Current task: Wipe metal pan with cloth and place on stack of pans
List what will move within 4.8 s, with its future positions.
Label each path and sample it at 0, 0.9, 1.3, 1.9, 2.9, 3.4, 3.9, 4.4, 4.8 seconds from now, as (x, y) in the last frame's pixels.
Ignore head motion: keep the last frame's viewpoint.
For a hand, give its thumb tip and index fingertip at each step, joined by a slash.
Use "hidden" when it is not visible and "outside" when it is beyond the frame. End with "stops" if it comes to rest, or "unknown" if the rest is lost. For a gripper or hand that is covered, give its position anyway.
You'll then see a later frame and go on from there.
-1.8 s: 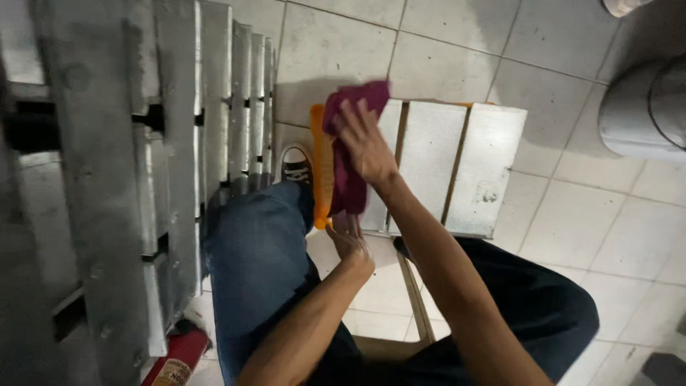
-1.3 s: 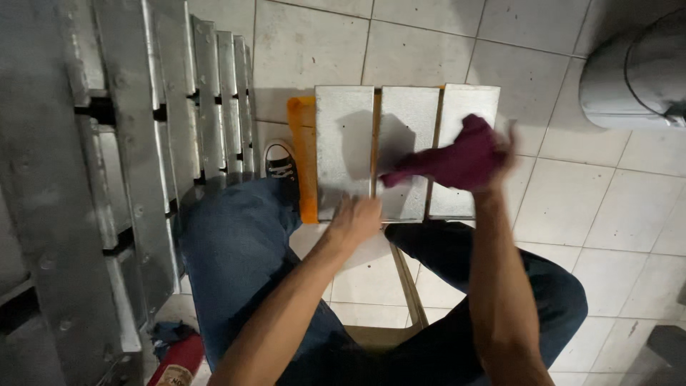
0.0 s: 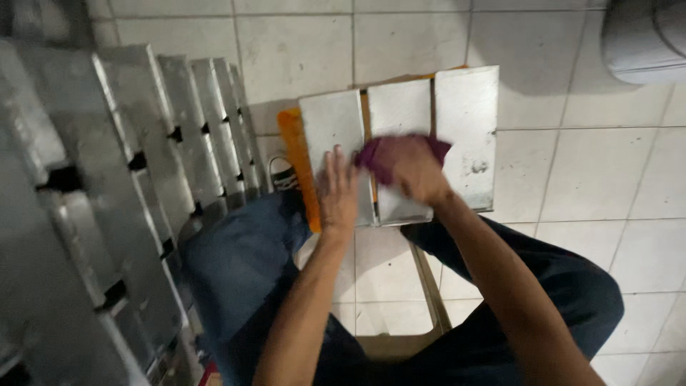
three-section metal loaf pan: (401, 150) (403, 152) (402, 148) (400, 151) (401, 152) (401, 148) (374, 149) stops
maroon cloth: (397, 157) (316, 156) (308, 99) (391, 88) (458, 111) (510, 182) (512, 160) (451, 129) (453, 113)
left hand: (354, 203)/(358, 160) (367, 208)/(362, 186) (354, 196)/(357, 168) (353, 198)/(357, 169) (374, 201)/(373, 176) (461, 210)/(457, 215) (416, 227)/(410, 229) (422, 228)/(418, 225) (420, 231)/(416, 227)
right hand: (388, 182)/(373, 161) (302, 201)/(299, 182) (288, 150)/(277, 124) (404, 94)/(404, 77) (461, 134)/(464, 121) (505, 176)/(508, 167) (498, 159)/(499, 153) (445, 165)/(426, 145) (448, 146)/(444, 127)

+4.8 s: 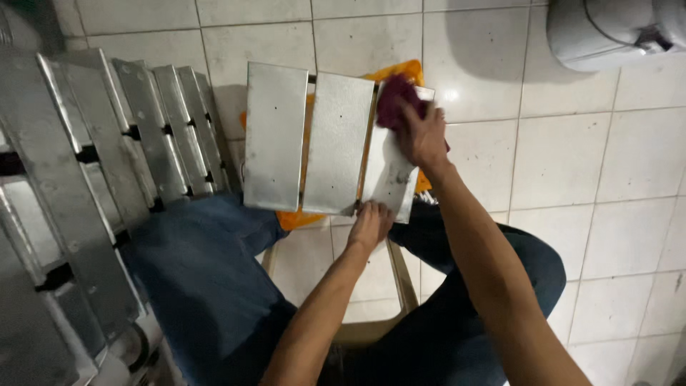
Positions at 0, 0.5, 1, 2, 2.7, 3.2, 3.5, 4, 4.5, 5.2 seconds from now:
three-section metal loaf pan: (337, 145) (336, 148) (338, 150) (340, 154) (351, 130) (362, 162) (357, 175) (355, 191) stops
maroon cloth: (403, 107) (387, 188) (388, 153) (437, 186) (451, 162) (439, 194) (460, 208) (427, 178) (374, 184) (396, 188)
left hand: (388, 225)/(385, 221) (373, 223)/(374, 214) (337, 228)/(339, 176) (302, 155)/(290, 143) (267, 153)/(247, 146) (232, 177)/(240, 167) (235, 176)/(237, 150) (255, 176)/(252, 171) (258, 167)/(259, 164) (256, 174)/(258, 172)
right hand: (403, 138)/(396, 121) (385, 214)/(376, 205) (386, 177)/(381, 156) (432, 136)/(435, 148) (432, 162)/(442, 150) (437, 189)/(444, 173) (461, 194)/(460, 175) (427, 191)/(451, 170) (334, 204)/(346, 195) (366, 191)/(376, 188)

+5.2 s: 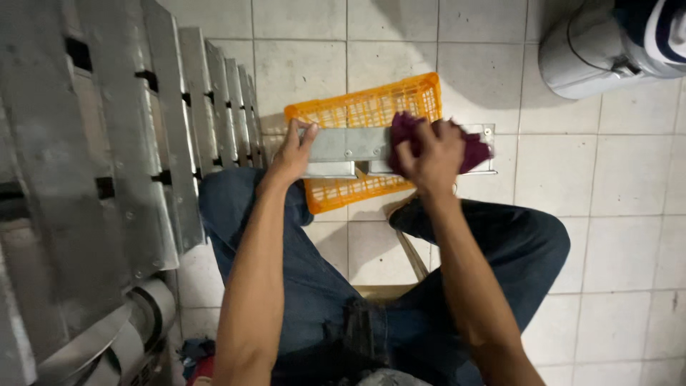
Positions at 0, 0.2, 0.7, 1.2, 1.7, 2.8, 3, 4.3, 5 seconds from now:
maroon cloth: (434, 145) (371, 142) (462, 142) (353, 139) (343, 131) (408, 144) (417, 147) (428, 149) (365, 159)
left hand: (319, 129)/(313, 134) (317, 129)/(312, 132) (320, 130)/(315, 134) (309, 119)/(304, 124) (308, 114)/(308, 128) (311, 126)/(313, 132) (312, 125)/(310, 130) (312, 123)/(302, 124) (312, 121)/(301, 122)
right hand: (407, 149)/(417, 144) (340, 160)/(348, 147) (472, 147)/(488, 139) (316, 171)/(319, 158) (325, 149)/(323, 123) (379, 166)/(379, 157) (371, 164)/(377, 147) (420, 158)/(420, 146) (369, 196)/(358, 172)

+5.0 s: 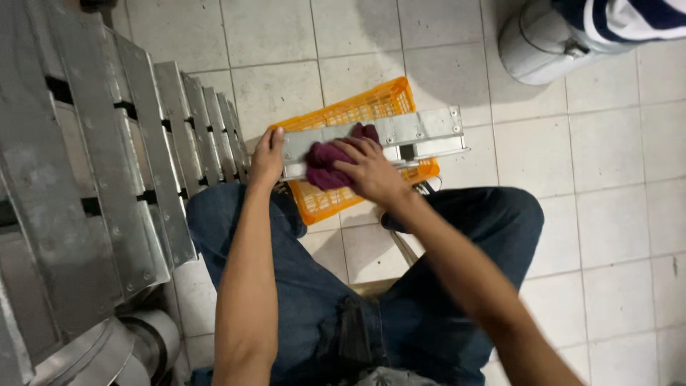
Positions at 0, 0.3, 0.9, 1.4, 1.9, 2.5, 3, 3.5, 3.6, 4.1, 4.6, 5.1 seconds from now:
three-section metal loaf pan: (372, 144) (369, 140) (373, 141) (372, 146) (379, 147) (365, 147) (371, 144) (391, 131) (405, 124) (443, 129) (406, 137) (410, 145)
maroon cloth: (338, 160) (482, 131) (370, 134) (414, 128) (439, 133) (430, 132) (605, 142) (569, 132) (565, 132) (535, 130) (508, 129) (545, 114)
left hand: (281, 130)/(273, 135) (279, 130)/(281, 137) (284, 131)/(276, 133) (283, 134)/(279, 133) (412, 201)/(395, 126) (390, 177)/(397, 134) (429, 172)/(418, 111) (417, 174)/(429, 94) (428, 176)/(441, 81) (390, 205)/(364, 132) (364, 201)/(331, 140) (364, 206)/(341, 147)
right hand: (347, 194)/(332, 173) (498, 125)/(489, 122) (376, 164)/(365, 150) (388, 165)/(384, 140) (459, 154)/(466, 107) (448, 156)/(456, 106) (567, 132)/(634, 127) (565, 141)/(582, 137) (563, 143)/(572, 138) (558, 134)/(544, 132) (521, 118)/(512, 123) (549, 133)/(577, 105)

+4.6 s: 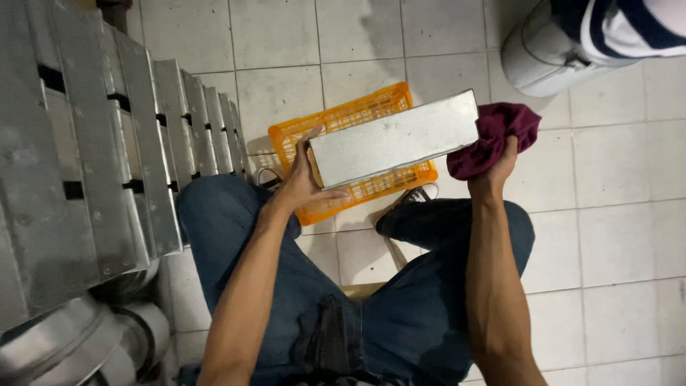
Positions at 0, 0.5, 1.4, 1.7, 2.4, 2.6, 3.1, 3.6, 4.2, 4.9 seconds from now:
three-section metal loaf pan: (393, 139) (394, 146) (396, 140) (389, 140) (385, 138) (393, 141) (392, 139) (390, 136) (389, 146) (375, 135)
maroon cloth: (495, 137) (529, 123) (350, 162) (428, 117) (366, 153) (443, 121) (373, 155) (333, 172) (492, 157) (445, 166)
left hand: (348, 200)/(319, 138) (347, 204)/(327, 144) (341, 202)/(322, 149) (347, 196)/(324, 138) (340, 200)/(317, 141) (348, 201)/(326, 143) (339, 206)/(323, 146) (334, 195)/(317, 147) (330, 204)/(316, 144) (318, 198)/(298, 138)
right hand: (508, 127)/(500, 132) (532, 142)/(560, 116) (320, 180)/(335, 171) (434, 118)/(449, 122) (360, 153)/(373, 144) (445, 114)/(458, 119) (374, 156)/(383, 143) (315, 182)/(327, 170) (560, 122)/(565, 99) (451, 160)/(450, 131)

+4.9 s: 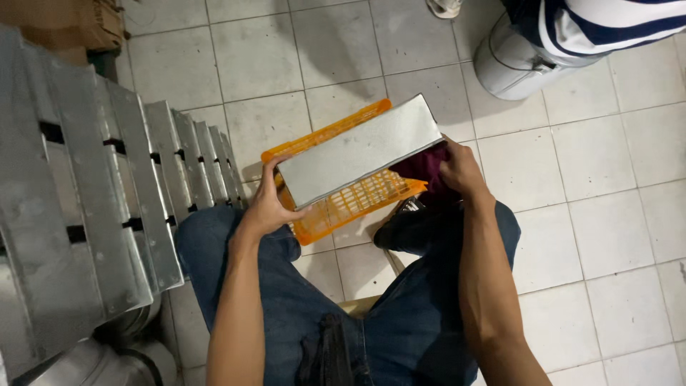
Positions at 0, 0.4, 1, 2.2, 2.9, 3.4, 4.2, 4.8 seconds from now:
three-section metal loaf pan: (360, 152) (350, 148) (377, 141) (356, 164) (358, 164) stops
maroon cloth: (431, 174) (423, 177) (399, 188) (349, 167) (330, 175) (365, 147) (330, 169) (383, 141)
left hand: (312, 218)/(288, 164) (323, 199)/(316, 132) (320, 215)/(293, 168) (325, 231)/(294, 196) (328, 229)/(291, 194) (325, 235)/(295, 197) (329, 234)/(292, 196) (335, 237)/(289, 193)
right hand: (436, 168)/(431, 141) (429, 175)/(425, 151) (365, 199)/(357, 173) (346, 169)/(351, 160) (330, 180)/(336, 170) (361, 151)/(371, 146) (327, 184)/(339, 179) (374, 132)/(384, 134)

